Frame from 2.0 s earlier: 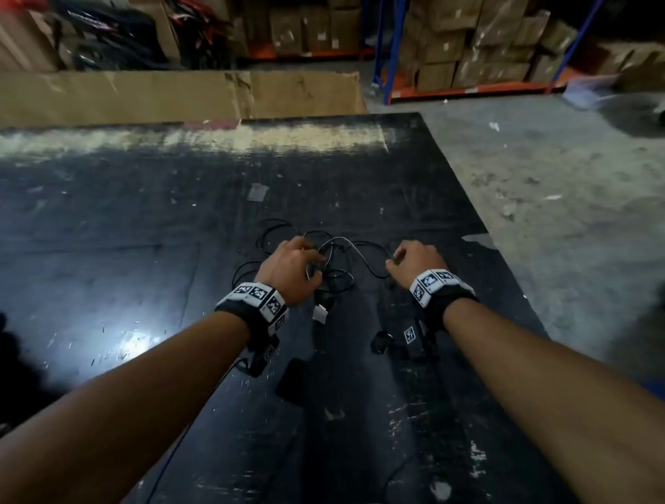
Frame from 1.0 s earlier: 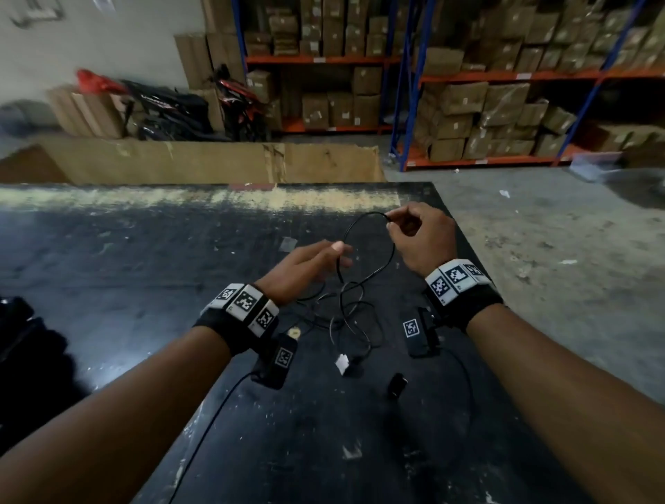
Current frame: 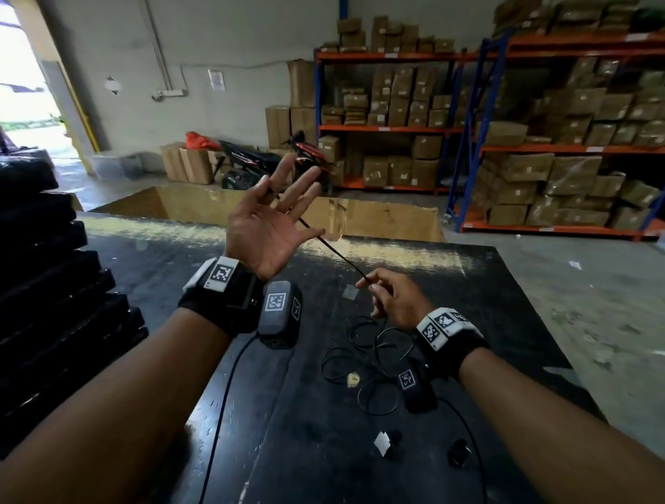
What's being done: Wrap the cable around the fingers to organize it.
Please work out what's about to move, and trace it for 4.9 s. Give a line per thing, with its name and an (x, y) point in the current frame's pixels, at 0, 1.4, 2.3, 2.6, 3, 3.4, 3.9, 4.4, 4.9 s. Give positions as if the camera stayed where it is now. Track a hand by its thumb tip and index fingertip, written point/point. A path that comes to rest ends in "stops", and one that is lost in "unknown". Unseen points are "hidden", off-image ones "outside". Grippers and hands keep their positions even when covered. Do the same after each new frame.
black cable: (366, 333) (361, 302) (361, 309) (355, 301) (351, 286) (339, 284) (328, 257) (332, 280) (343, 299)
left hand: (274, 184)/(299, 166) (301, 185)/(335, 168) (344, 268)/(362, 297) (334, 239)/(368, 253) (301, 187)/(342, 182) (320, 203)/(355, 196) (305, 183)/(338, 171) (329, 229)/(347, 232) (350, 266)/(376, 286)
right hand: (373, 285)/(359, 288) (351, 268)/(337, 262) (357, 262)/(363, 263) (372, 250)/(373, 246) (377, 303)/(376, 300) (348, 261)/(350, 229) (326, 275)/(311, 289) (349, 285)/(345, 292) (379, 269)/(379, 267)

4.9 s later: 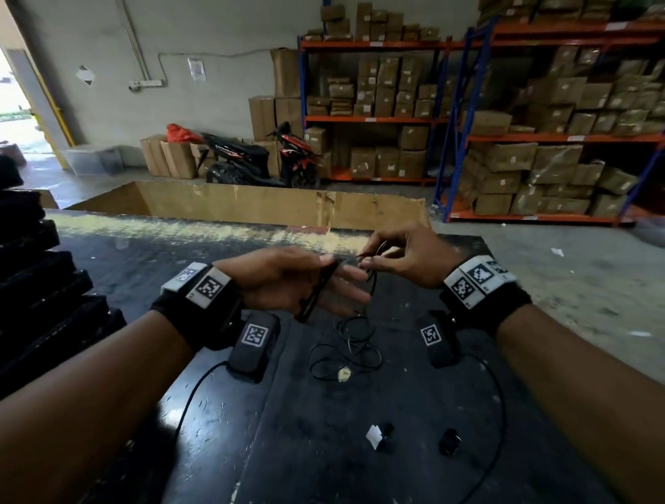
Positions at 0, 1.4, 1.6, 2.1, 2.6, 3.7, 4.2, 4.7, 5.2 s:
black cable: (330, 296) (294, 231) (280, 206) (260, 250) (329, 289) (304, 267) (312, 288) (308, 299) (305, 245)
left hand: (336, 262)/(364, 282) (278, 180)/(315, 170) (249, 156)/(286, 141) (257, 214)/(280, 209) (328, 255)/(364, 258) (321, 236)/(312, 266) (319, 256)/(334, 274) (315, 266)/(331, 280) (296, 196)/(340, 191)
right hand: (366, 264)/(366, 262) (350, 220)/(347, 218) (332, 255)/(331, 264) (340, 250)/(340, 270) (344, 227)/(346, 240) (319, 245)/(320, 248) (327, 253)/(342, 247) (327, 258)/(339, 248) (329, 256)/(317, 263)

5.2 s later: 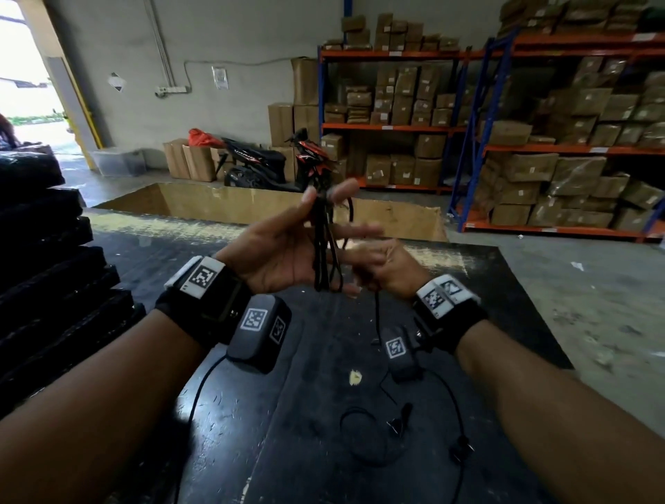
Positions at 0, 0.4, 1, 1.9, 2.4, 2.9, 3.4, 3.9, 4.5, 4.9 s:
black cable: (325, 247) (300, 235) (325, 289) (307, 213) (309, 284) (318, 241) (291, 218) (313, 279) (304, 250) (281, 229)
left hand: (320, 201)/(362, 197) (293, 200)/(316, 196) (327, 257)/(356, 267) (291, 177)/(321, 167) (325, 260)/(326, 285) (310, 201)/(356, 200) (282, 184)/(313, 183) (320, 245)/(341, 265) (295, 208)/(340, 210) (262, 195)/(295, 189)
right hand: (347, 260)/(335, 266) (318, 281)/(313, 294) (344, 235)/(346, 236) (331, 282)/(318, 299) (335, 253)/(336, 268) (342, 240)/(332, 238) (330, 265)/(323, 277) (340, 257)/(344, 249) (344, 271)/(331, 262) (326, 300)/(313, 302)

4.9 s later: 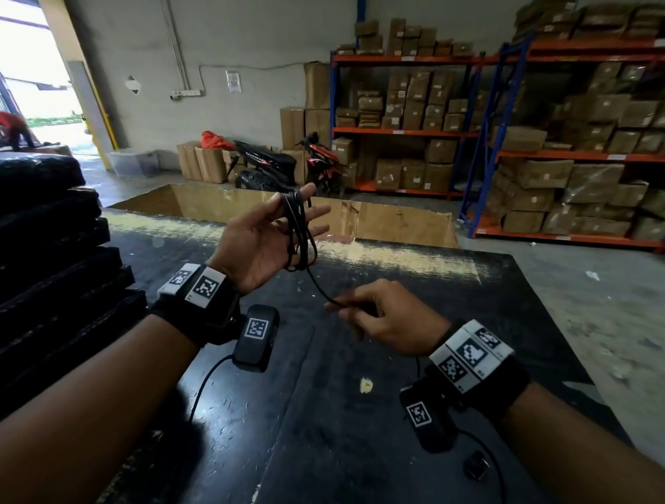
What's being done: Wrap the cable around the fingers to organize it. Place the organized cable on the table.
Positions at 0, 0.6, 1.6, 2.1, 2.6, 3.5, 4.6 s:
black cable: (299, 234) (339, 310) (336, 274) (356, 275) (364, 291) (370, 369) (438, 401)
left hand: (282, 199)/(313, 195) (342, 270)/(379, 285) (316, 243)/(357, 234) (335, 247)/(377, 243) (324, 268)/(369, 293) (368, 339)/(382, 349) (441, 376)/(418, 393)
right hand: (343, 307)/(329, 309) (368, 258)/(366, 254) (361, 310)/(326, 312) (362, 303)/(351, 293) (405, 284)/(389, 261) (396, 346)/(368, 333) (492, 385)/(483, 384)

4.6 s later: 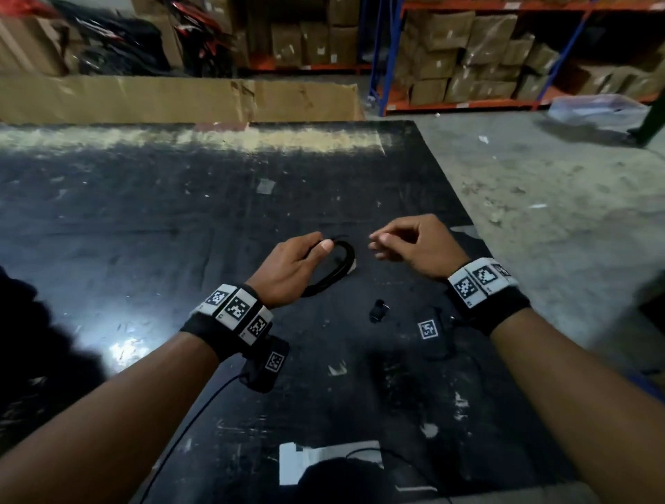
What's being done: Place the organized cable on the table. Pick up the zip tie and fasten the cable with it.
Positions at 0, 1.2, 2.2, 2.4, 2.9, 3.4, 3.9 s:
black cable: (330, 266) (335, 276) (332, 284) (340, 285) (338, 308) (338, 282) (323, 289)
small black strap tie: (379, 311) (356, 290) (338, 255) (345, 260) (345, 271) (375, 262) (342, 267)
left hand: (331, 241)/(311, 264) (329, 253)/(322, 273) (330, 259)/(334, 268) (334, 272)/(338, 272) (335, 282)/(345, 298) (322, 282)/(327, 277) (302, 258)/(318, 244)
right hand: (381, 239)/(374, 240) (360, 292)/(359, 288) (350, 279)/(349, 273) (355, 268)/(360, 265) (349, 277)/(353, 271) (370, 265)/(388, 258) (361, 277)/(364, 264)

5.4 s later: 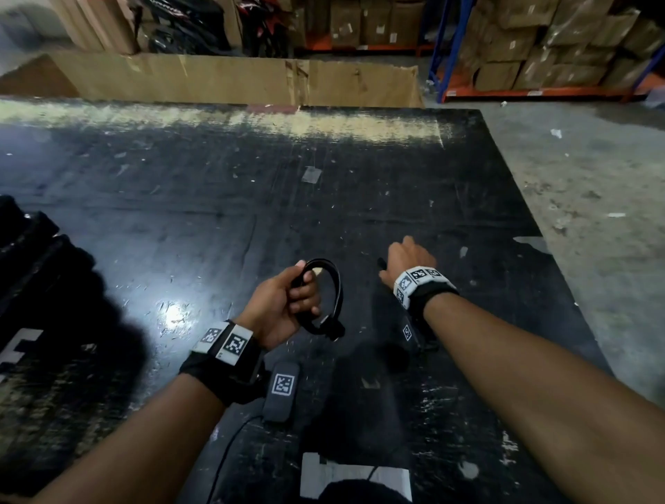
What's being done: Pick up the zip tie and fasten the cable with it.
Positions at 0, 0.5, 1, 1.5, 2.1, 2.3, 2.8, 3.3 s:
black cable: (320, 297) (319, 282) (347, 278) (356, 293) (361, 301) (358, 299) (366, 298) (366, 290)
small black strap tie: (382, 264) (374, 248) (367, 281) (354, 251) (371, 256) (374, 257) (381, 266) (406, 248)
left hand: (305, 264)/(306, 280) (305, 251)/(303, 266) (335, 245)/(331, 257) (345, 250)/(341, 262) (356, 256)/(358, 267) (358, 256)/(357, 265) (368, 273)/(363, 281) (367, 307)/(356, 295)
right hand: (383, 272)/(395, 259) (379, 262)/(385, 257) (364, 286)/(360, 282) (377, 279)/(368, 275) (376, 285)/(375, 280) (379, 279)/(382, 279) (388, 272)/(399, 269) (402, 255)/(414, 242)

